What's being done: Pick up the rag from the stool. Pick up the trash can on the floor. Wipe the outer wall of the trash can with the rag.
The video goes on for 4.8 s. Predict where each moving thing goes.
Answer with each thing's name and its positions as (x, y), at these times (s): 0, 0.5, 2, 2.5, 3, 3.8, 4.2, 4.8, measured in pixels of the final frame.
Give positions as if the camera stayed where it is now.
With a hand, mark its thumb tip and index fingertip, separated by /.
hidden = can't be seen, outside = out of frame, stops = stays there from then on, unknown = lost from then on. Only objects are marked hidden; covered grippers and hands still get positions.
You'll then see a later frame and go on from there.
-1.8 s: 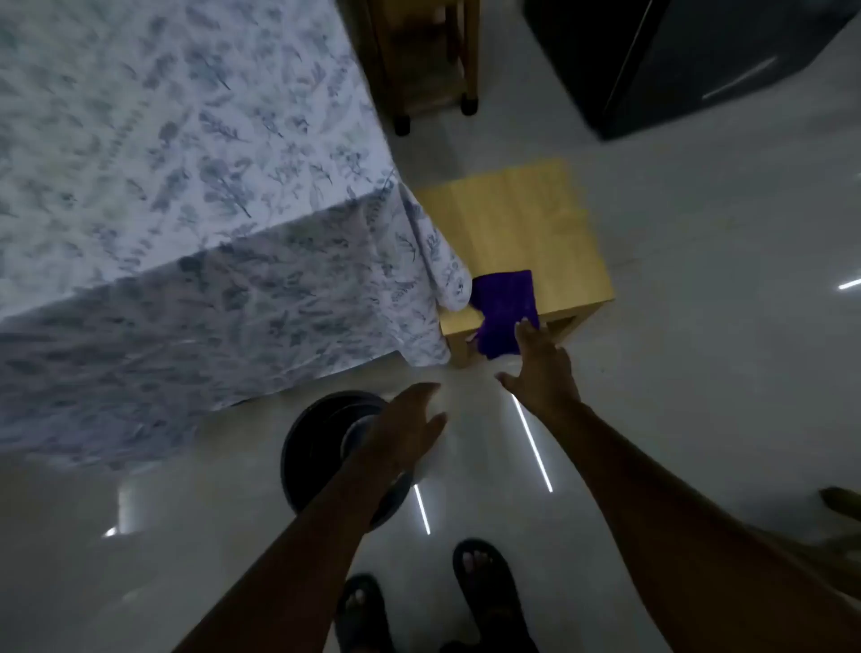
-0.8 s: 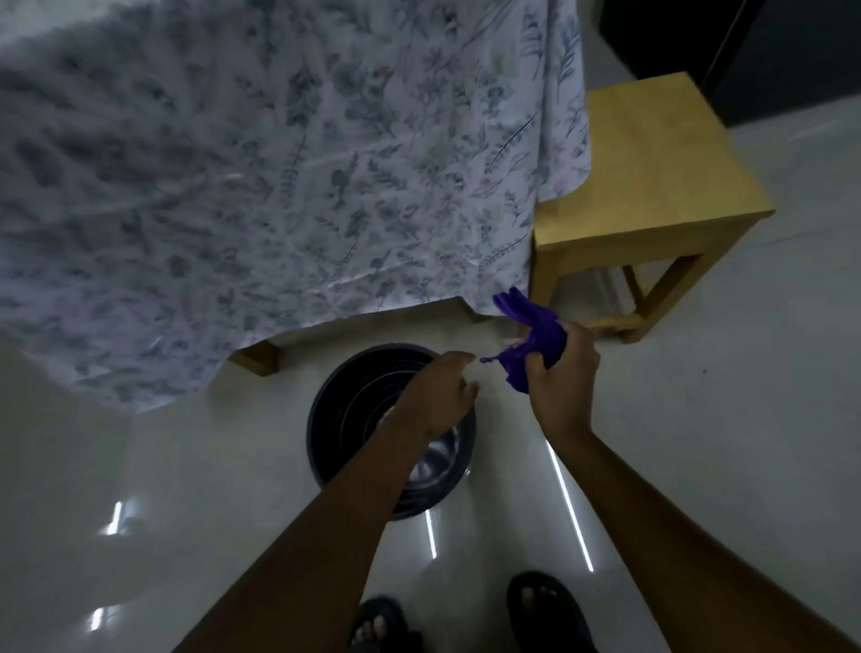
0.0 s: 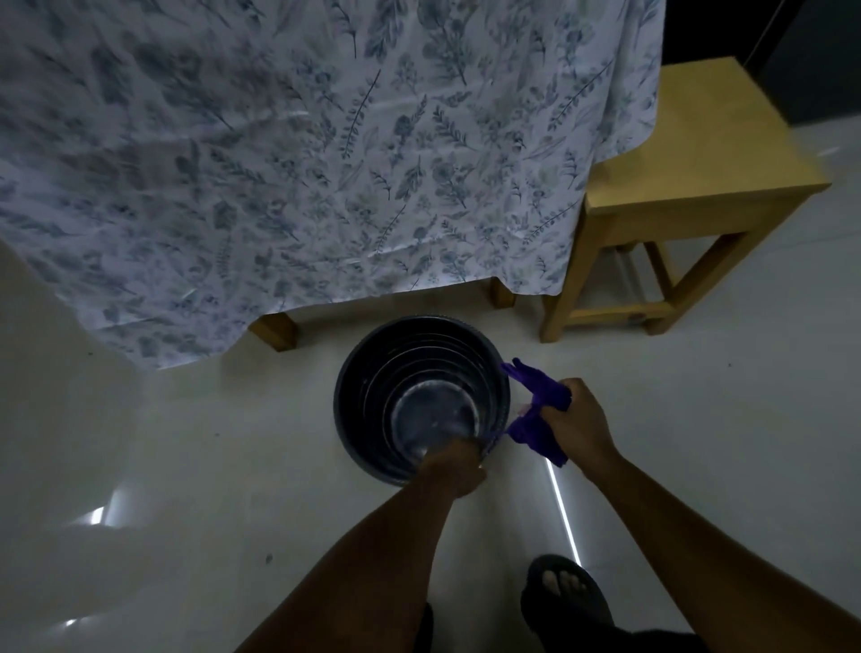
purple rag: (541, 408) (517, 388) (472, 417) (482, 435) (463, 448) (460, 448) (461, 427) (458, 435)
black plastic trash can: (422, 400) (449, 413) (459, 443) (460, 451) (464, 443) (462, 437) (461, 441) (468, 415)
left hand: (480, 469)/(470, 452) (435, 382)/(437, 387) (402, 396)/(409, 415) (407, 389)/(411, 411) (410, 382)/(415, 404) (415, 366)/(415, 387) stops
right hand: (541, 415)/(548, 395) (517, 396)/(524, 373) (468, 386)/(471, 367) (480, 400)/(482, 382) (451, 454)/(448, 419) (453, 454)/(445, 418) (444, 420)/(450, 382) (453, 455)/(442, 417)

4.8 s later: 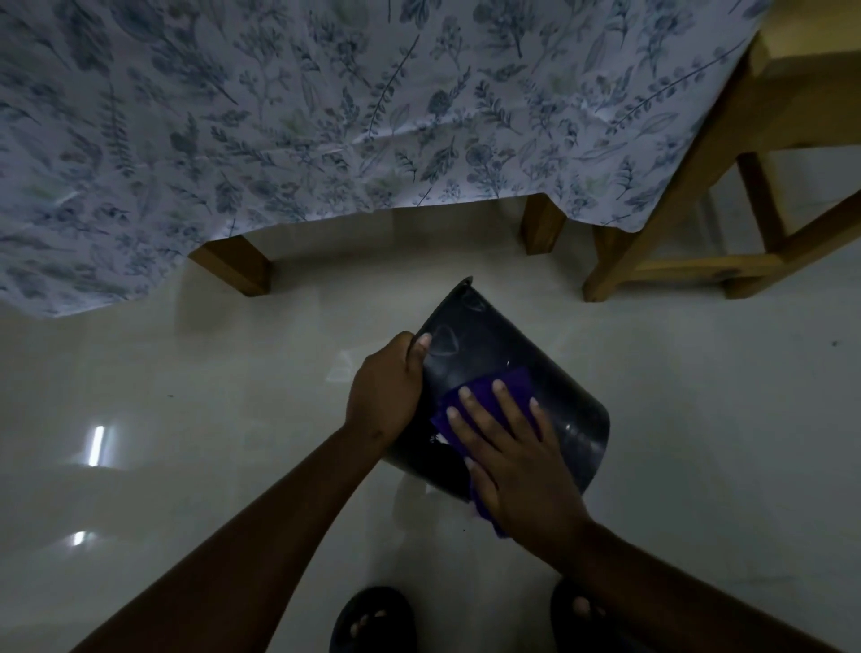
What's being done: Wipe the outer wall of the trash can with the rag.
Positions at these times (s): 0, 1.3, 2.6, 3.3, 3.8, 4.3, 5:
purple rag: (484, 438) (472, 417) (452, 426) (467, 401) (486, 408) (477, 415) (473, 449)
black plastic trash can: (492, 397) (446, 415) (454, 397) (452, 403) (455, 401) (456, 434) (463, 424)
left hand: (421, 333)/(419, 360) (386, 317)/(390, 348) (388, 339)/(390, 361) (384, 340)/(389, 366) (383, 342)/(389, 365) (418, 328)/(413, 355) (421, 320)/(417, 346)
right hand: (472, 460)/(458, 404) (463, 371)/(452, 332) (445, 446)/(412, 403) (460, 368)/(452, 326) (482, 379)/(478, 336) (481, 375)/(475, 330) (451, 442)/(428, 401)

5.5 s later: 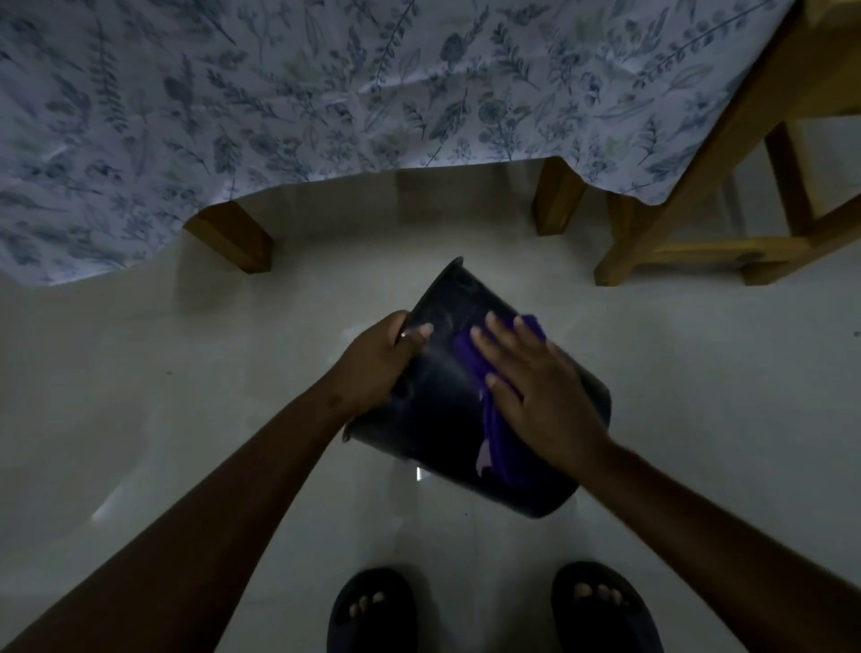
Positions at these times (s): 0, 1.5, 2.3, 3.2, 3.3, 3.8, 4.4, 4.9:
purple rag: (499, 401) (508, 398) (514, 398) (502, 405) (501, 384) (495, 374) (497, 388) (493, 435)
black plastic trash can: (475, 396) (477, 388) (479, 392) (484, 384) (484, 383) (483, 383) (469, 409) (471, 435)
left hand: (426, 320)/(427, 335) (415, 316)/(414, 335) (405, 328)/(411, 344) (408, 324)/(412, 346) (408, 322)/(413, 342) (410, 322)/(413, 342) (423, 299)/(425, 324) (422, 342)/(423, 360)
right hand: (489, 374)/(480, 325) (509, 363)/(506, 320) (488, 358)/(515, 312) (488, 377)/(479, 329) (493, 341)/(492, 295) (492, 330)/(485, 284) (488, 337)/(475, 298) (479, 402)/(470, 352)

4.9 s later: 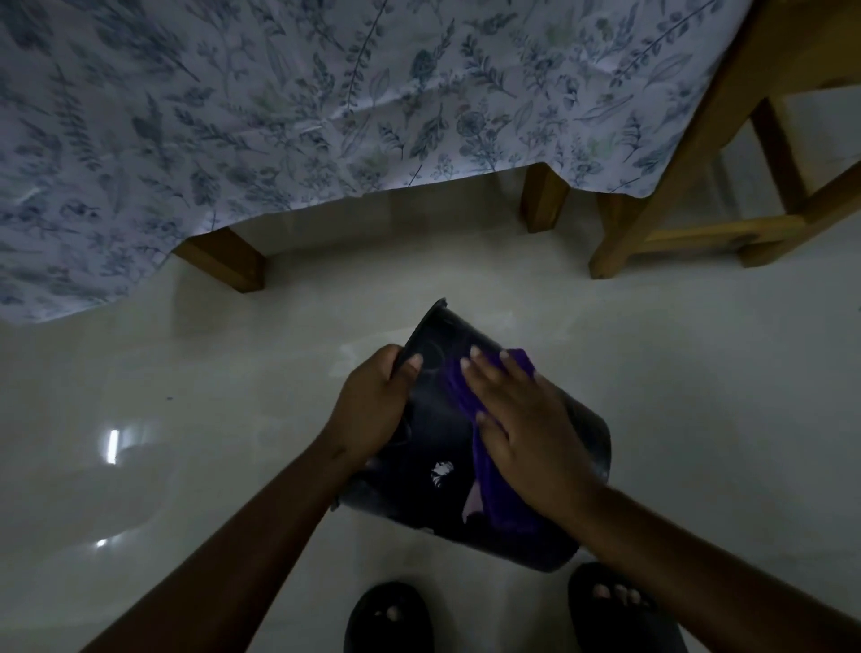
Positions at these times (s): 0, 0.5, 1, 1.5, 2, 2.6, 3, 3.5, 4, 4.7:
purple rag: (494, 442) (479, 464) (498, 444) (501, 434) (497, 424) (495, 419) (494, 414) (505, 390) (500, 392) (518, 398)
black plastic trash can: (471, 443) (474, 426) (479, 419) (478, 409) (480, 409) (477, 401) (479, 399) (488, 369) (488, 357) (488, 407)
left hand: (415, 352)/(417, 369) (420, 332)/(419, 353) (440, 320)/(437, 332) (424, 318)/(424, 333) (421, 319)/(421, 337) (419, 313)/(418, 327) (420, 304)/(418, 318) (415, 331)/(424, 339) (417, 309)/(428, 320) (424, 316)/(427, 340)
right hand: (477, 409)/(464, 359) (463, 490)/(433, 445) (483, 434)/(456, 393) (488, 423)/(460, 386) (490, 396)/(463, 359) (481, 415)/(459, 368) (488, 382)/(466, 343) (500, 354)/(482, 313) (501, 405)/(472, 356) (501, 351)/(494, 305)

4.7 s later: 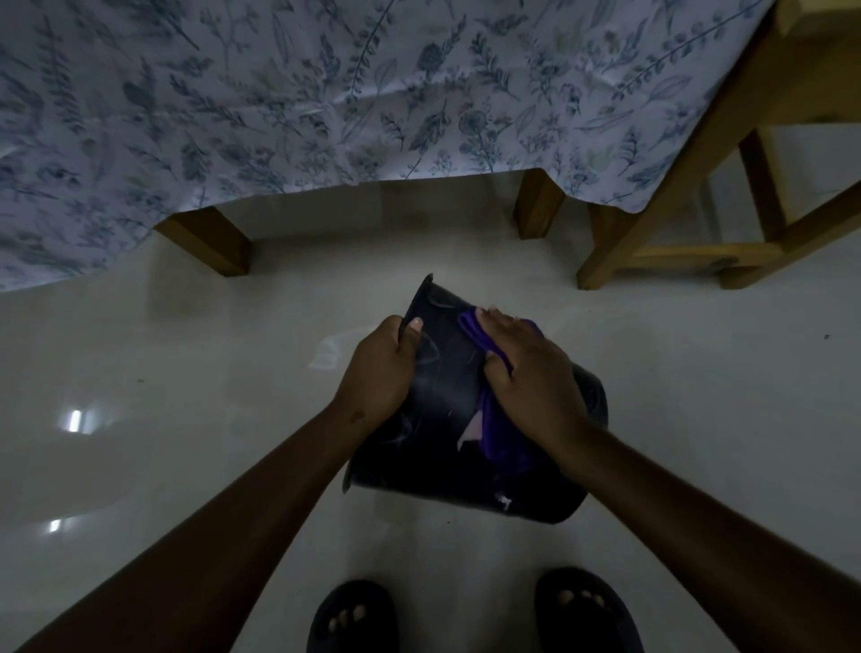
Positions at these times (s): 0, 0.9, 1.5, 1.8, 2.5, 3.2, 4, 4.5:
purple rag: (500, 401) (493, 416) (486, 419) (498, 408) (499, 417) (491, 422) (509, 420) (488, 415)
black plastic trash can: (471, 409) (467, 416) (472, 405) (481, 389) (478, 408) (471, 414) (485, 384) (482, 388)
right hand: (487, 354)/(484, 308) (484, 375)/(469, 325) (474, 400)/(452, 354) (486, 407)/(459, 361) (487, 397)/(471, 345) (474, 408)/(457, 354) (488, 423)/(482, 368) (472, 436)/(458, 379)

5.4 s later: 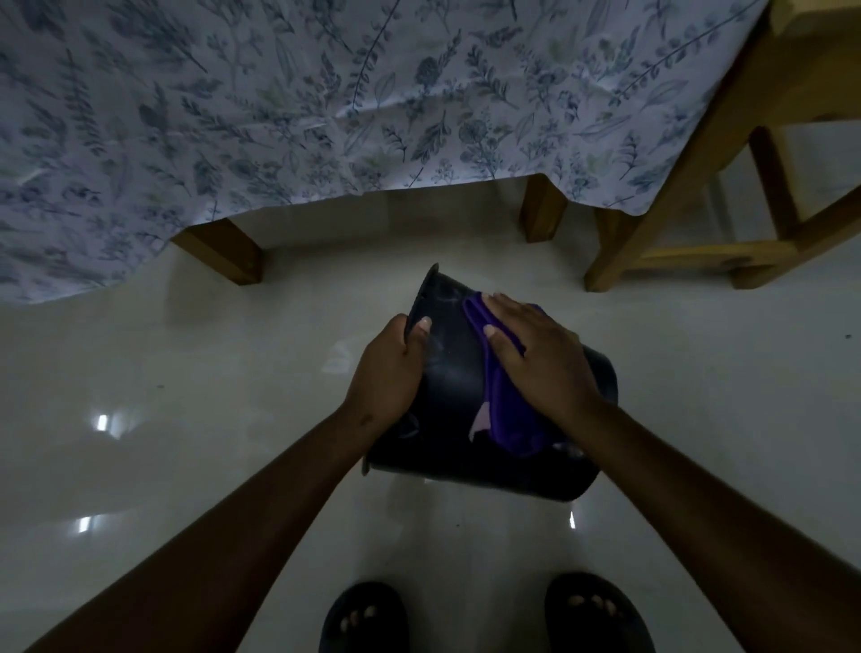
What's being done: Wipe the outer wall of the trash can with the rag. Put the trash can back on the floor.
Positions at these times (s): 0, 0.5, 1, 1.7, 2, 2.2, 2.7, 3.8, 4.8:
purple rag: (504, 381) (495, 412) (483, 431) (465, 447) (483, 406) (473, 434) (494, 404) (595, 446) outside
black plastic trash can: (484, 394) (469, 440) (465, 430) (471, 415) (471, 414) (469, 414) (455, 430) (443, 407) (570, 284)
left hand: (424, 311)/(428, 332) (414, 344)/(412, 351) (414, 323)/(413, 342) (404, 323)/(405, 342) (402, 322)/(402, 337) (401, 326)/(401, 343) (400, 344)/(403, 356) (534, 519)/(523, 466) (825, 12)/outside
right hand: (491, 324)/(490, 291) (485, 361)/(482, 326) (470, 404)/(464, 356) (460, 499)/(431, 436) (473, 377)/(457, 326) (469, 470)/(438, 408) (498, 365)/(473, 320) (613, 424)/(613, 344) outside

